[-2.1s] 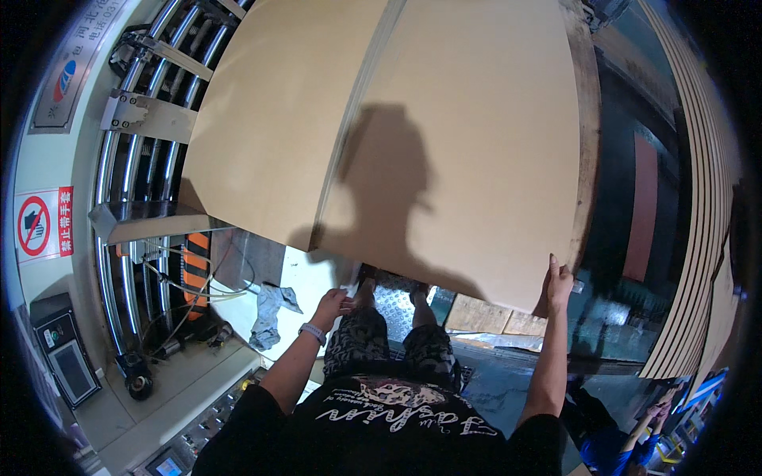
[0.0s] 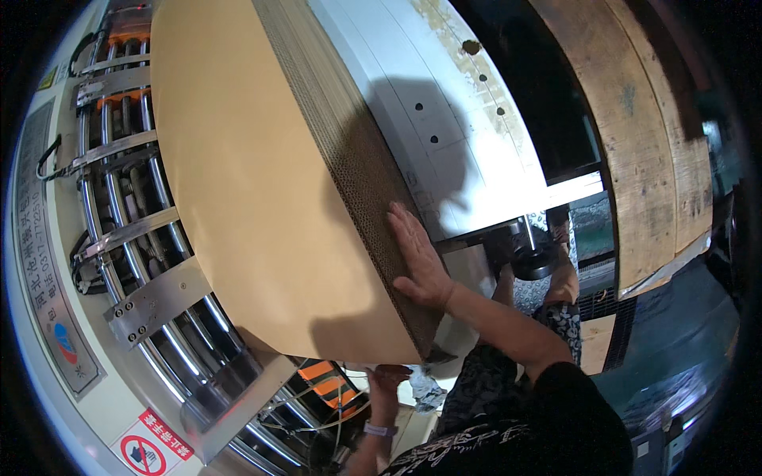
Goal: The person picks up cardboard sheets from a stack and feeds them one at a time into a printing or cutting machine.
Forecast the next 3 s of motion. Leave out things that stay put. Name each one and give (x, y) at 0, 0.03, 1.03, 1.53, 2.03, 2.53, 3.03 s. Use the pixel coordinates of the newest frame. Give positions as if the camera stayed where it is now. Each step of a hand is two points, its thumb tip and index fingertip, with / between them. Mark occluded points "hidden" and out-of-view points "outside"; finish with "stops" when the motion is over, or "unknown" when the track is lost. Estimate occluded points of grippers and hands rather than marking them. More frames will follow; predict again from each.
bundle of brown cardboard sheets: (262, 190) (262, 191) (176, 200) (167, 188) stops
left hand: (368, 368)/(394, 359) (373, 365)/(397, 357) (382, 368)/(402, 361) (405, 336)/(414, 327) (476, 330)/(480, 331) (659, 339)/(650, 340) unknown
right hand: (403, 272)/(407, 213) (397, 277)/(399, 216) (368, 202)/(379, 149) (427, 243)/(425, 218) (593, 294)/(586, 294) (624, 372)/(618, 368) (591, 415)/(586, 409)

